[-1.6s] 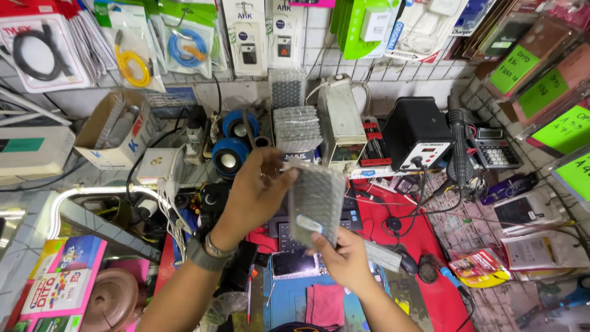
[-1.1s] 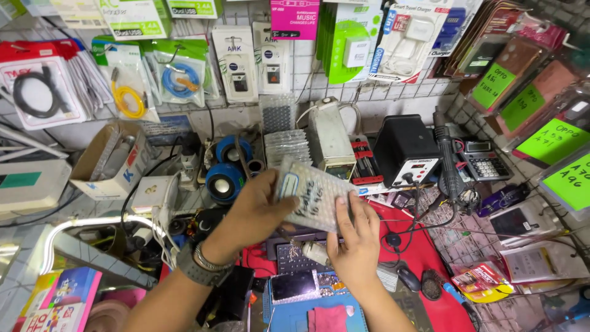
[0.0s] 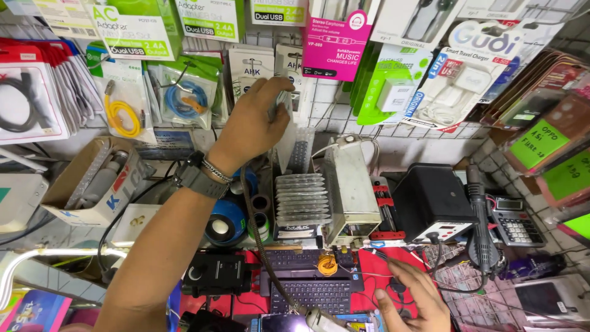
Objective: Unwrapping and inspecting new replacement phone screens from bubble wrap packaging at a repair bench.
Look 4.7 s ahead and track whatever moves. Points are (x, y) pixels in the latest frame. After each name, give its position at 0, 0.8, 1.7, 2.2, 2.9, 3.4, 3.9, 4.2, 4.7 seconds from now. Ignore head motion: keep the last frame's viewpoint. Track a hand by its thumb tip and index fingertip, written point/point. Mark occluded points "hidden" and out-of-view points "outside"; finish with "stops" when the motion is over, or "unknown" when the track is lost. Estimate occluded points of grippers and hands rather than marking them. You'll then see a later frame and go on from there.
bubble-wrapped phone screen with handwritten Realme label: (281, 106) (292, 142) (297, 144) (296, 151) (293, 150) (294, 171) hidden hidden hidden
gold-backed phone screen in bubble sleeve marked A52: hidden hidden hidden hidden hidden hidden (289, 152) (290, 155) (299, 140)
left hand: (281, 108)/(292, 89) (282, 120)/(290, 106) (290, 124)/(296, 115) (285, 134)/(290, 128) (286, 153)/(279, 138) (280, 169)/(279, 159) (275, 149)/(273, 148) (276, 150)/(272, 155) (278, 152)/(278, 141)
right hand: (377, 287)/(386, 263) (299, 141)/(299, 139) (311, 148)/(316, 148) (310, 150)/(311, 142) (312, 146)/(310, 130) (311, 173)/(305, 162) (302, 147)/(301, 144) (306, 152)/(304, 150) (326, 123)/(325, 126)

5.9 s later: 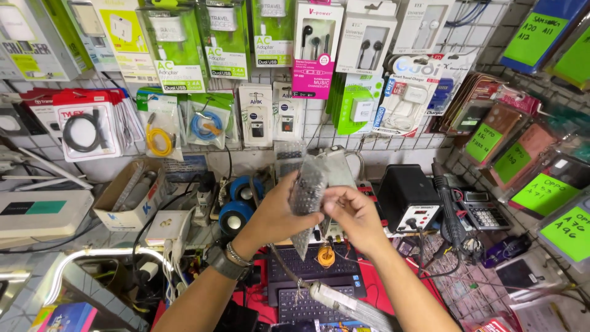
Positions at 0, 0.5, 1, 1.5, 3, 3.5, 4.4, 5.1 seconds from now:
gold-backed phone screen in bubble sleeve marked A52: (308, 201) (303, 248) (318, 268) (360, 263) (386, 271) (393, 272) (390, 273) (381, 274)
left hand: (332, 217)/(304, 169) (302, 270)/(304, 235) (287, 257)/(296, 251) (286, 170)/(287, 174) (284, 157)/(278, 152) (291, 149)/(284, 140) (289, 160)/(276, 141) (289, 154)/(275, 143)
right hand: (325, 204)/(322, 194) (313, 289)/(320, 241) (339, 303)/(339, 250) (362, 302)/(376, 256) (381, 307)/(402, 268) (386, 307)/(409, 269) (385, 308)/(406, 269) (376, 308)/(395, 270)

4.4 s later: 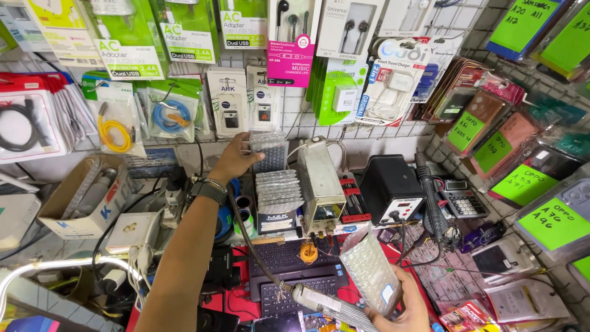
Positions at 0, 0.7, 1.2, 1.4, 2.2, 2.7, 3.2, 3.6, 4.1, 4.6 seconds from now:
gold-backed phone screen in bubble sleeve marked A52: (371, 272) (362, 274) (365, 272) (366, 272) (368, 274) (366, 275) (363, 273) (359, 268) (321, 253) (304, 258)
left hand: (264, 154)/(249, 132) (264, 147)/(248, 134) (282, 170)/(279, 162) (280, 220)/(283, 169) (284, 206)/(287, 161) (290, 158)/(274, 169) (276, 146)/(272, 161) (268, 153)/(267, 154) (290, 236)/(300, 236) (273, 240)/(269, 254)
right hand: (365, 309)/(387, 267) (356, 310)/(376, 269) (359, 309)/(379, 266) (361, 308)/(380, 266) (362, 310)/(382, 269) (360, 311)/(380, 270) (358, 311)/(379, 269) (355, 305)/(375, 263) (333, 290)/(346, 241) (315, 293)/(341, 243)

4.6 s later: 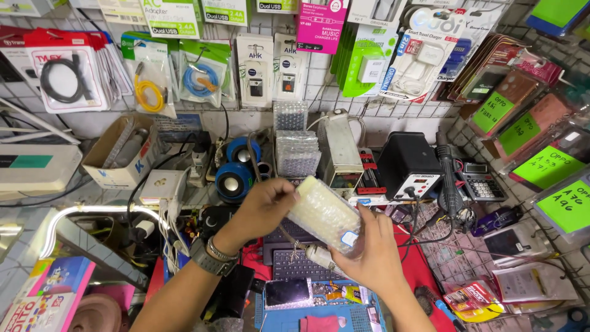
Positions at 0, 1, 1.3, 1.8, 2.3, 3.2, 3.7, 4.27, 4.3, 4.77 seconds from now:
gold-backed phone screen in bubble sleeve marked A52: (324, 215) (313, 232) (315, 224) (312, 224) (312, 222) (319, 209) (316, 201) (315, 202) (316, 204) (322, 210)
left hand: (297, 195)/(292, 207) (307, 169)/(307, 178) (305, 184)/(312, 177) (305, 184)/(311, 186) (301, 182)/(308, 179) (299, 179)/(306, 172) (293, 176)/(297, 164) (295, 177)/(299, 165) (297, 178)/(300, 166) (300, 195)/(304, 178)
right hand: (332, 249)/(360, 205) (322, 266)/(312, 254) (326, 260)/(316, 248) (327, 269)/(318, 265) (332, 269)/(325, 260) (312, 267)/(361, 229) (316, 265)/(364, 232) (311, 263)/(363, 229) (310, 262)/(364, 228) (318, 253)/(347, 218)

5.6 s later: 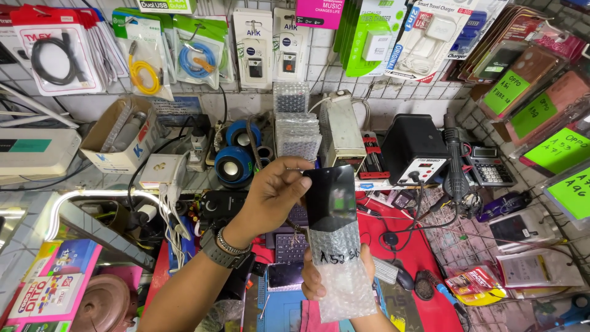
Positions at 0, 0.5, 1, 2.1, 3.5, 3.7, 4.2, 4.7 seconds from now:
gold-backed phone screen in bubble sleeve marked A52: (334, 226) (337, 230) (335, 216) (341, 235) (340, 262) (336, 261) (319, 234) (345, 245)
left hand: (308, 181)/(315, 163) (310, 195)/(314, 173) (303, 181)/(306, 161) (320, 196)/(322, 187) (323, 240)/(333, 223) (321, 232)/(332, 221) (309, 219)/(299, 219) (307, 268)/(309, 276)
right hand: (370, 246)/(305, 252) (369, 296)/(300, 297) unknown

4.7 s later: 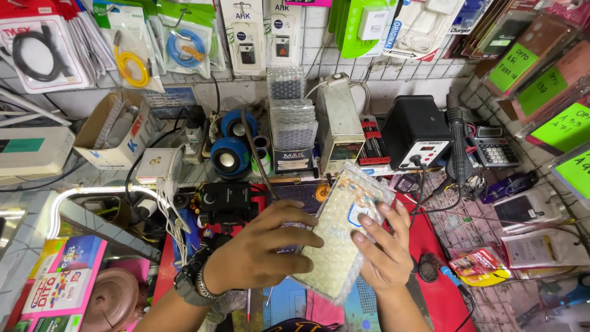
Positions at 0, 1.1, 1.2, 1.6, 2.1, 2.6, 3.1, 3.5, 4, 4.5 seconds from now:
gold-backed phone screen in bubble sleeve marked A52: (343, 232) (287, 70) (287, 77) (291, 88) stops
silver-backed phone screen in bubble sleeve: hidden hidden hidden hidden hidden (295, 93) (293, 50) (321, 180) (324, 214) (319, 205)
left hand: (303, 258)/(306, 266) (276, 59)/(274, 57) (278, 70)/(274, 66) (282, 91)/(281, 73) (279, 93)/(280, 98) (285, 92)/(287, 87) (273, 26)/(276, 17) (307, 135)/(316, 124) (309, 179)/(310, 175) (295, 175)/(307, 183)
right hand: (356, 241)/(357, 235) (368, 207)/(376, 194) (371, 200)/(378, 185) (356, 164)/(361, 147) (340, 145)/(344, 130) (359, 168)/(363, 153) (371, 176)/(377, 159) (339, 216)/(332, 210) (365, 238)/(323, 225) (329, 242)/(344, 188)

